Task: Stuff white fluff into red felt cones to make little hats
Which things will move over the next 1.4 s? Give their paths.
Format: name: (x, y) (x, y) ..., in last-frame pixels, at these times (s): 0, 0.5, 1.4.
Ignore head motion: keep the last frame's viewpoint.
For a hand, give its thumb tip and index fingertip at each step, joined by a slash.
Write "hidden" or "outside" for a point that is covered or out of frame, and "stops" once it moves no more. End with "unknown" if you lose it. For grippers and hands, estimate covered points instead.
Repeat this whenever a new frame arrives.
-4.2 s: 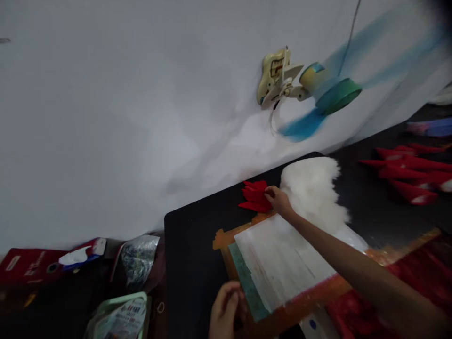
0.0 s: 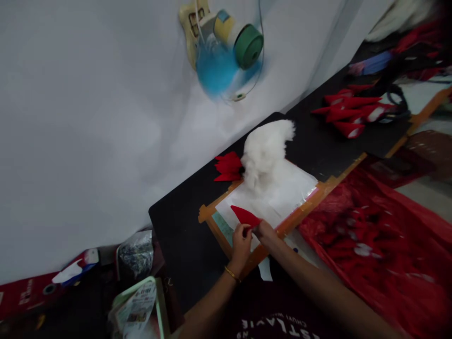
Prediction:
left hand: (249, 230)/(252, 227) (233, 222)/(224, 216) (238, 217)/(244, 217)

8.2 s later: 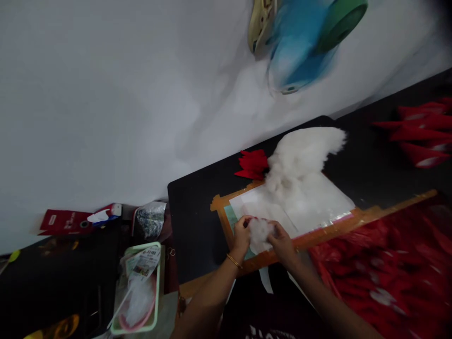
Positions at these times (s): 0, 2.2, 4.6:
red felt cone: (248, 223) (258, 236) (259, 224)
tuft of white fluff: (260, 234) (268, 243) hidden
right hand: (267, 235)/(265, 226) (329, 220)/(324, 214) (261, 233)/(251, 223)

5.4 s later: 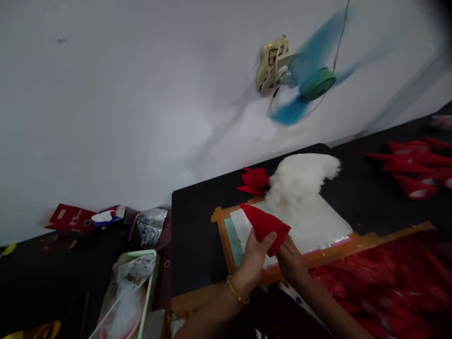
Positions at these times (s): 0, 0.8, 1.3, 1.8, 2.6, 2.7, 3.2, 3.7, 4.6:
red felt cone: (267, 227) (249, 226) (259, 232) (264, 237) (257, 230) (256, 229) (255, 229) (266, 237) (261, 235)
tuft of white fluff: hidden (260, 229) hidden hidden (262, 233) (261, 233) (264, 238) hidden hidden
left hand: (271, 229)/(265, 220) (247, 216)/(250, 217) (264, 228)/(256, 221) (272, 235)/(261, 225) (250, 217)/(256, 219) (247, 214)/(253, 217) (251, 219)/(253, 218) (264, 226)/(261, 218) unknown
right hand: (272, 246)/(260, 238) (256, 249)/(246, 240) (261, 258)/(249, 246) unknown

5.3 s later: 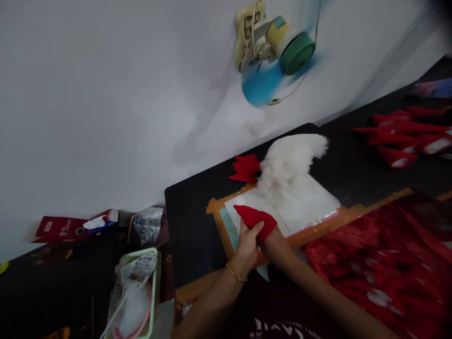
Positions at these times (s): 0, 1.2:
left hand: (262, 221)/(253, 212) (250, 218)/(254, 218)
right hand: (259, 235)/(249, 224) (268, 236)/(263, 218)

